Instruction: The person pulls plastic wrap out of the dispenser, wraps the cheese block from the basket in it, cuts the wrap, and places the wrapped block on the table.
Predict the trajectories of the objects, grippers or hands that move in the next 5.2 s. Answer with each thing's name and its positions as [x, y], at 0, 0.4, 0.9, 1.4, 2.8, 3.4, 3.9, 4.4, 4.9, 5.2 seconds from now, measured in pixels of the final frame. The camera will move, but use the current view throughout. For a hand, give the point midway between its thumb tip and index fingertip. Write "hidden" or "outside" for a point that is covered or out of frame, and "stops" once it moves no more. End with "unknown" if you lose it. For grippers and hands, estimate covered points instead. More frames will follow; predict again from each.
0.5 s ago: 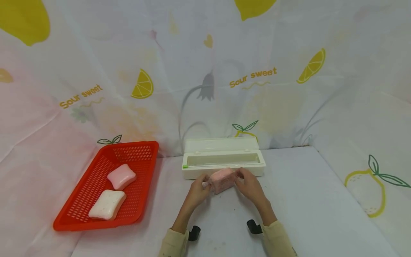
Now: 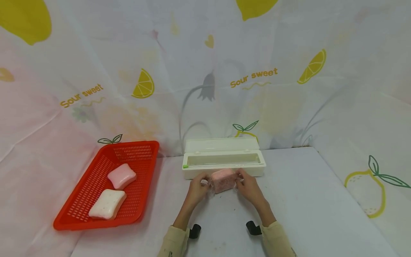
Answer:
pink cheese block in plastic wrap: [223, 180] [223, 180] [223, 181] [225, 193] [226, 214] stops
left hand: [207, 183] [206, 182] [205, 178] [213, 179] [210, 214] [217, 234] [218, 227] [218, 217] [222, 220] [223, 224]
right hand: [232, 179] [232, 179] [234, 182] [236, 206] [232, 228] [230, 233] [226, 233] [228, 223] [225, 218] [223, 217]

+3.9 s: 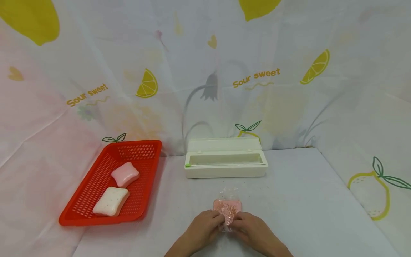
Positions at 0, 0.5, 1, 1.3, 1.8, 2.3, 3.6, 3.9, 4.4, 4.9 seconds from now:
left hand: [219, 226] [219, 216] [223, 219] [224, 223] [224, 224] [230, 226] [224, 220] stops
right hand: [227, 232] [229, 222] [226, 217] [225, 216] [225, 222] [232, 214] [245, 202] [245, 204] [239, 214] [228, 227]

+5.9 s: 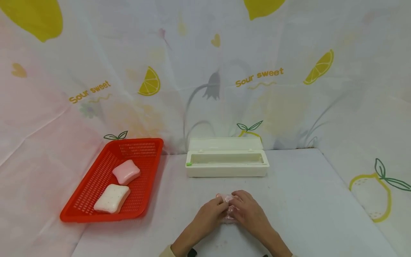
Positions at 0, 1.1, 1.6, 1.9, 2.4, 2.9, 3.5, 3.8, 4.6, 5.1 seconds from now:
pink cheese block in plastic wrap: [229, 208] [230, 208] [230, 217] [230, 217] [230, 217] [230, 217] [235, 212] [261, 196] [290, 189] [289, 191]
left hand: [224, 214] [220, 209] [218, 208] [217, 207] [220, 218] [218, 215] [217, 215] stops
right hand: [226, 211] [232, 209] [232, 208] [234, 206] [231, 218] [227, 217] [236, 210] [262, 196] [295, 190] [293, 192]

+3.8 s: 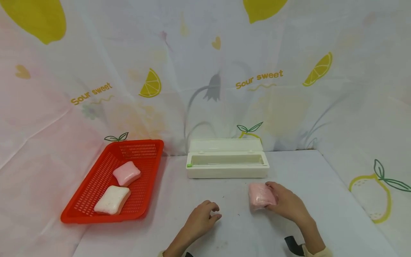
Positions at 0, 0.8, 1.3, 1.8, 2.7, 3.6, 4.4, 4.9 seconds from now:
pink cheese block in plastic wrap: [261, 196] [290, 190] [289, 191] [293, 193] stops
left hand: [217, 216] [215, 216] [215, 216] [213, 213] [211, 210] [208, 204] [198, 163] [192, 162]
right hand: [262, 197] [295, 191] [294, 193] [285, 181] [245, 165] [246, 160] [252, 155] [252, 155]

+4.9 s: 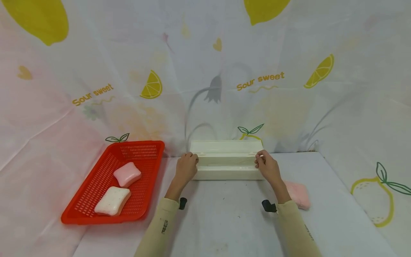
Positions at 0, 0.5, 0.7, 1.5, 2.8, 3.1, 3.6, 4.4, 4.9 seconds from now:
clear plastic wrap sheet: [228, 160] [229, 157] [229, 157] [228, 154] [229, 146] [230, 144] [231, 142] [233, 140] [231, 145]
left hand: [193, 163] [194, 152] [195, 151] [195, 151] [189, 132] [187, 127] [183, 119] [174, 115] [175, 130]
right hand: [253, 157] [255, 151] [255, 150] [257, 145] [269, 130] [273, 127] [283, 122] [292, 122] [288, 133]

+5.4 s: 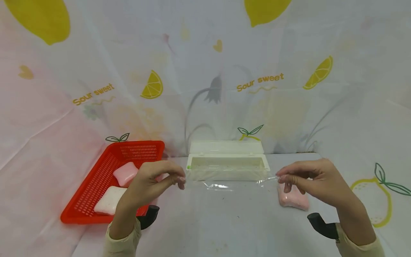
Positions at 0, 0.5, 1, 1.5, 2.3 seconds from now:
clear plastic wrap sheet: [229, 176] [229, 202] [229, 212] stops
left hand: [179, 181] [186, 231] [190, 251] stops
right hand: [280, 180] [270, 234] [261, 250] [255, 252] [251, 252]

